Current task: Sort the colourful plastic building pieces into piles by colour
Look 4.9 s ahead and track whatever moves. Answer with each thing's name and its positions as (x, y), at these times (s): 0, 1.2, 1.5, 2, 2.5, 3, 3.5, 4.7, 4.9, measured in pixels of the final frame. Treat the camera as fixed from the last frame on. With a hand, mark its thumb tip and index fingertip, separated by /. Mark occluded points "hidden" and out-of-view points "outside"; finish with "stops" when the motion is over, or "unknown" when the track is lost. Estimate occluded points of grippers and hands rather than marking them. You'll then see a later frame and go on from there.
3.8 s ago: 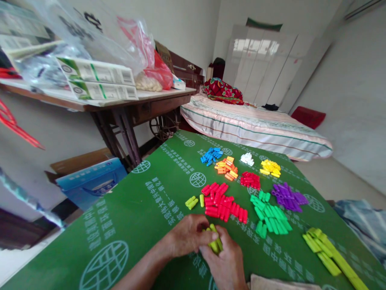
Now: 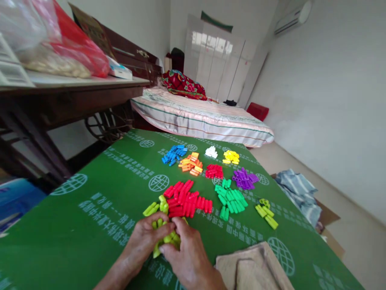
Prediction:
lime green plastic pieces: (163, 236) (176, 221) (180, 222) (176, 212) (170, 203) (170, 203) hidden hidden hidden
lime green plastic pieces: (265, 213) (243, 199) (223, 194) (201, 217) hidden hidden hidden hidden hidden
large pile of red plastic pieces: (186, 201) (186, 201) (183, 192) (179, 183) (163, 173) (163, 173) (163, 173) hidden hidden
pile of green plastic pieces: (230, 199) (223, 198) (208, 188) (204, 185) (206, 190) (185, 195) (166, 195) (153, 222) (153, 222)
pile of purple plastic pieces: (244, 179) (244, 179) (244, 179) (244, 179) (232, 183) (201, 196) (165, 196) (183, 234) (183, 234)
pile of blue plastic pieces: (174, 154) (174, 154) (174, 154) (174, 154) (175, 153) (181, 164) (187, 180) (177, 193) (177, 193)
pile of orange plastic pieces: (191, 164) (191, 164) (191, 164) (191, 164) (191, 164) (190, 167) (194, 183) (198, 198) (198, 198)
left hand: (177, 226)/(171, 228) (179, 219)/(169, 199) (184, 219)/(176, 196) (172, 192)/(170, 177) (182, 153)/(176, 148) (192, 159)/(192, 159) (202, 171)/(204, 173) (205, 151)/(201, 145) (211, 154)/(208, 147)
right hand: (167, 246)/(166, 223) (237, 196)/(244, 193) (211, 200)/(219, 193) (216, 183)/(219, 175) (230, 175)/(232, 175) (197, 183)/(195, 177) (171, 193)/(169, 190) unknown

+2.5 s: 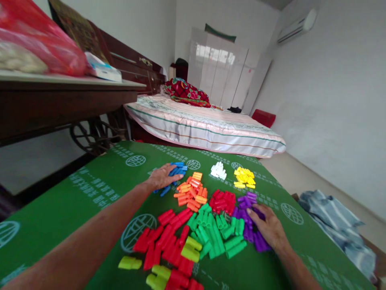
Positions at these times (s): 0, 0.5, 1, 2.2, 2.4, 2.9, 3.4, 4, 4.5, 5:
pile of green plastic pieces: (216, 232) (184, 244) (156, 243) (134, 288) stops
pile of purple plastic pieces: (252, 219) (209, 252) (150, 256) outside stops
pile of blue plastic pieces: (173, 173) (180, 191) (187, 218) (173, 234) (173, 234) (173, 234) (173, 234) hidden hidden hidden
pile of orange plastic pieces: (191, 193) (192, 197) (198, 227) (204, 248) (204, 248) (204, 248) (204, 248) hidden hidden hidden
small pile of red plastic pieces: (223, 202) (223, 202) (223, 202) (223, 202) (223, 202) (223, 202) (219, 266) (222, 285) stops
pile of yellow plastic pieces: (244, 177) (244, 177) (244, 177) (242, 177) (242, 177) (227, 190) (208, 225) (166, 255) (183, 253) (183, 253)
pile of white plastic pieces: (218, 171) (218, 171) (218, 171) (218, 171) (221, 171) (211, 184) (196, 209) (152, 247) (168, 261) (170, 228)
heap of mixed-colour plastic pieces: hidden hidden hidden hidden hidden hidden (174, 268) (158, 278) (164, 267) (168, 273)
left hand: (181, 175)/(175, 166) (196, 187)/(195, 184) (210, 213)/(213, 212) (213, 170)/(206, 161) (221, 175)/(216, 163) (216, 188)/(215, 180) (194, 220)/(195, 211) outside/(97, 267) unknown
right hand: (250, 210)/(251, 206) (202, 236)/(200, 221) (156, 271)/(152, 261) unknown

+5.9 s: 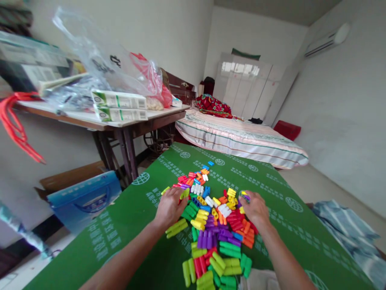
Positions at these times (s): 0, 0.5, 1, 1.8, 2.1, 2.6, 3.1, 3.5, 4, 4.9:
left hand: (188, 197)/(186, 192) (197, 190)/(198, 183) (201, 213)/(197, 208) (180, 221)/(178, 211) (187, 253)/(186, 229) outside/(233, 275) (219, 228)/(216, 213) (219, 208)/(212, 213) (214, 211)/(205, 218) (186, 238)/(194, 222)
right hand: (241, 198)/(242, 193) (236, 196)/(234, 202) (207, 191)/(209, 205) (250, 215)/(249, 212) (240, 215)/(239, 211) (232, 210)/(234, 204) (230, 211)/(233, 196) (217, 217)/(218, 198) (210, 196)/(208, 196) (241, 232)/(245, 226)

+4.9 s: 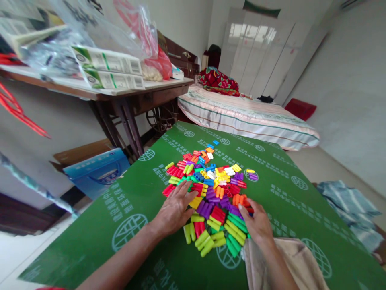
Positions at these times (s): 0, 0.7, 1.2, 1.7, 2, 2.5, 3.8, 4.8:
heap of mixed-colour plastic pieces: (208, 197) (209, 196) (207, 193) (205, 188) (202, 184) (201, 182) (197, 183) (196, 180)
left hand: (190, 208)/(197, 195) (189, 210)/(191, 192) (205, 264)/(220, 235) (203, 233)/(210, 215) (199, 221)/(204, 206) (198, 224)/(206, 206) (198, 193)/(200, 189) (207, 202)/(206, 202)
right hand: (242, 204)/(246, 199) (219, 177)/(219, 174) (236, 234)/(237, 203) (229, 235)/(231, 205) (224, 225)/(225, 199) (228, 217)/(224, 201) (215, 199)/(214, 188) (220, 219)/(214, 212)

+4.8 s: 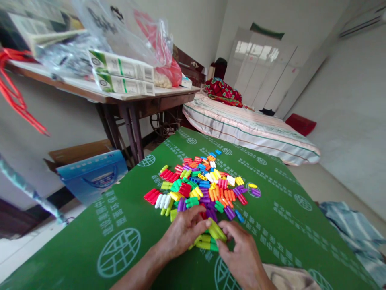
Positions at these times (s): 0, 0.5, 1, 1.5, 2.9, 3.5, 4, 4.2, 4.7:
heap of mixed-colour plastic pieces: (199, 193) (199, 194) (198, 196) (200, 198) (199, 198) (198, 197) (201, 200) stops
left hand: (210, 221)/(208, 220) (196, 201)/(195, 203) (191, 200)/(189, 188) (185, 195)/(180, 186) (194, 211)/(195, 199) (179, 199)/(179, 196) (168, 190)/(162, 187) (173, 192)/(170, 190) (175, 191)/(174, 191)
right hand: (222, 241)/(216, 232) (210, 227)/(207, 212) (242, 196)/(240, 193) (236, 203)/(236, 194) (224, 217)/(230, 206) (219, 200)/(221, 195) (246, 184)/(249, 185) (236, 184)/(238, 185) (222, 191)/(223, 187)

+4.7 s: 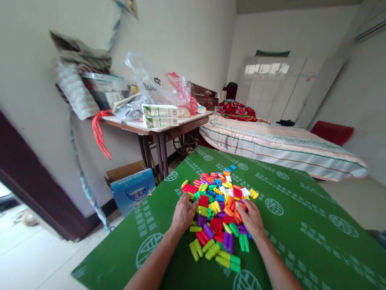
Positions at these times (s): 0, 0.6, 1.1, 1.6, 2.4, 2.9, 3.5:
heap of mixed-colour plastic pieces: (218, 213) (216, 209) (215, 212) (213, 213) (213, 207) (213, 202) (215, 207)
left hand: (196, 200)/(194, 201) (196, 184)/(192, 181) (203, 185)/(200, 181) (198, 183)/(195, 179) (187, 185)/(185, 180) stops
right hand: (239, 203)/(240, 200) (241, 208)/(243, 200) (235, 210)/(239, 200) (236, 204)/(241, 195) (239, 180)/(244, 179) (224, 169)/(227, 169) (232, 182)/(230, 183)

